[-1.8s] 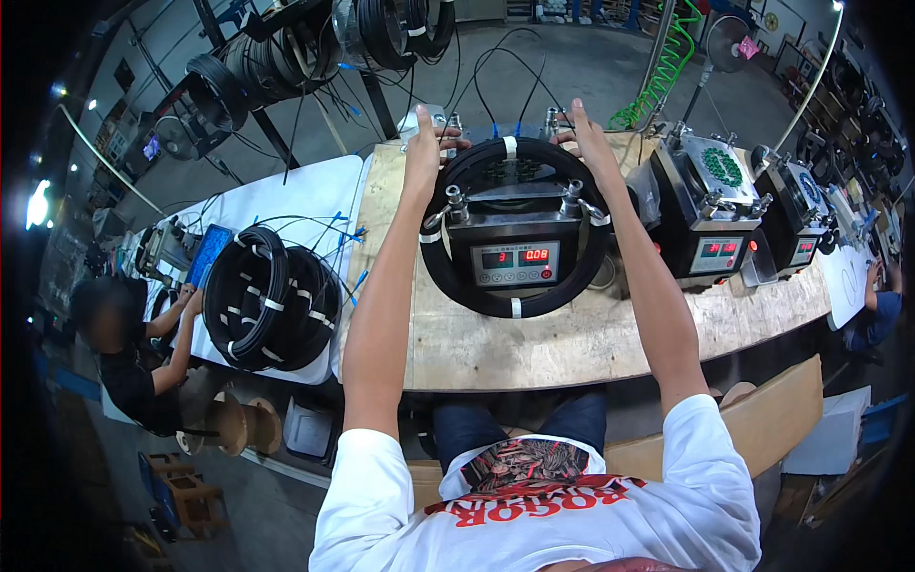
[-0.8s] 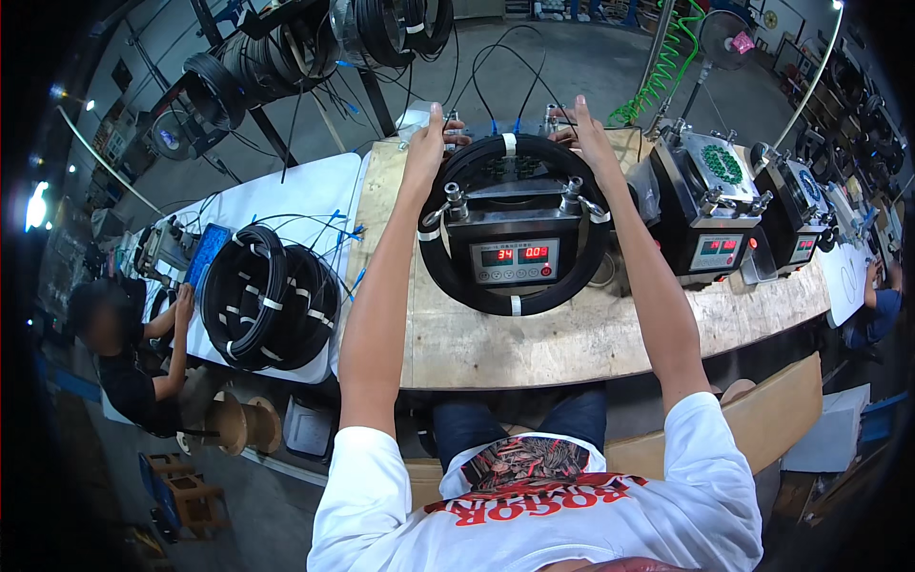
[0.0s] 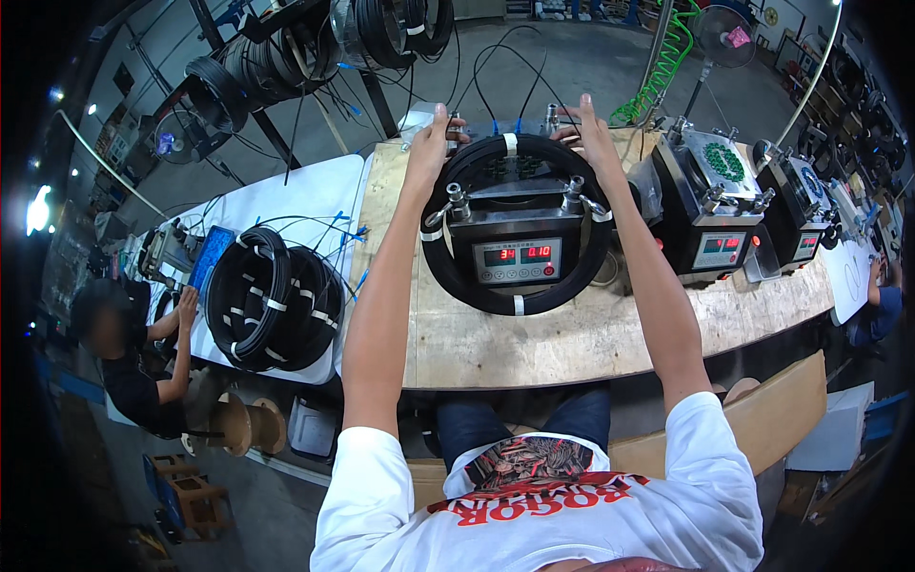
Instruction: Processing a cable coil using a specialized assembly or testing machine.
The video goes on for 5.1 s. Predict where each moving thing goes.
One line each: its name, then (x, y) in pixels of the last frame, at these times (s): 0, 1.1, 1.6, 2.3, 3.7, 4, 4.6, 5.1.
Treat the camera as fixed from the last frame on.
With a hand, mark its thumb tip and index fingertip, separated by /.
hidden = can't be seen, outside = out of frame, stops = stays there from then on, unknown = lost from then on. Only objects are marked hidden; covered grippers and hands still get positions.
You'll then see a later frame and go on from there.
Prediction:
right hand: (587, 95)/(559, 115) (576, 98)/(551, 119) (580, 98)/(559, 119) (574, 98)/(554, 114) (574, 90)/(560, 100) (570, 90)/(560, 99) stops

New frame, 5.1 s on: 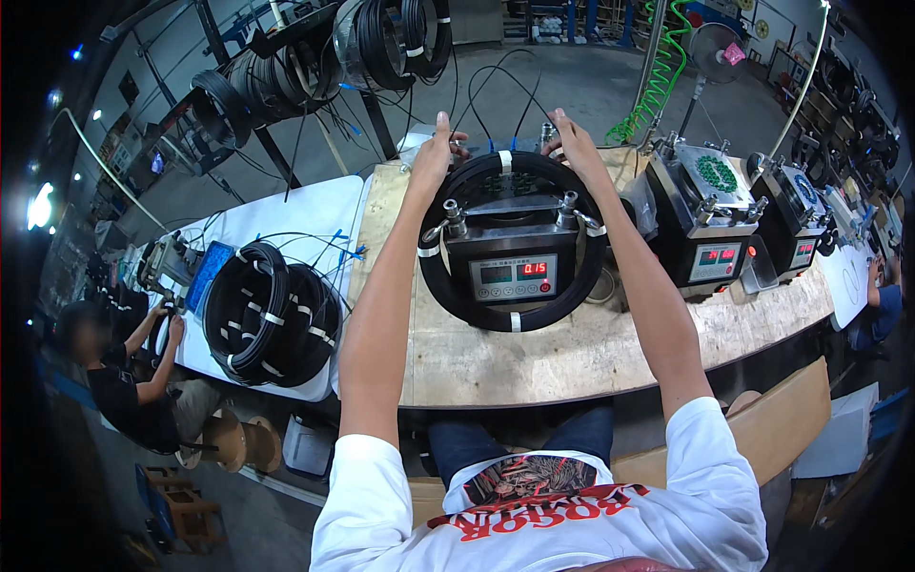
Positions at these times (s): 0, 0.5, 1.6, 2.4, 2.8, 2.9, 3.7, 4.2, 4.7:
right hand: (560, 109)/(548, 119) (557, 111)/(544, 124) (556, 112)/(542, 129) (556, 112)/(538, 136) (558, 111)/(544, 128) (558, 111)/(547, 130) (559, 114)/(543, 133) (565, 113)/(544, 130) (567, 112)/(551, 126)

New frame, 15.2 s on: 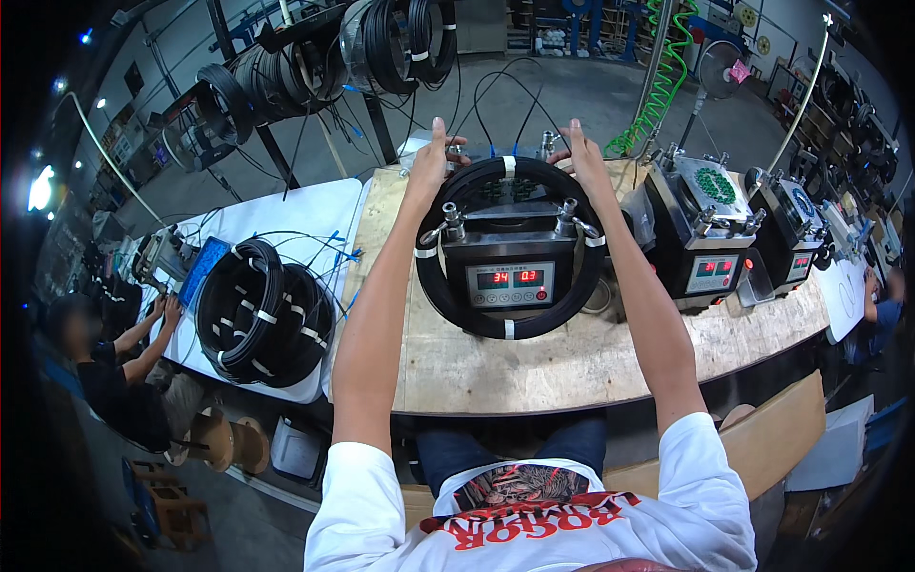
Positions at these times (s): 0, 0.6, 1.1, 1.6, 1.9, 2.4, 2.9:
right hand: (575, 119)/(557, 134) (575, 118)/(556, 131) (581, 127)/(564, 137) (549, 126)/(558, 143) (555, 129)/(550, 137) (537, 127)/(547, 121) (530, 130)/(517, 134)

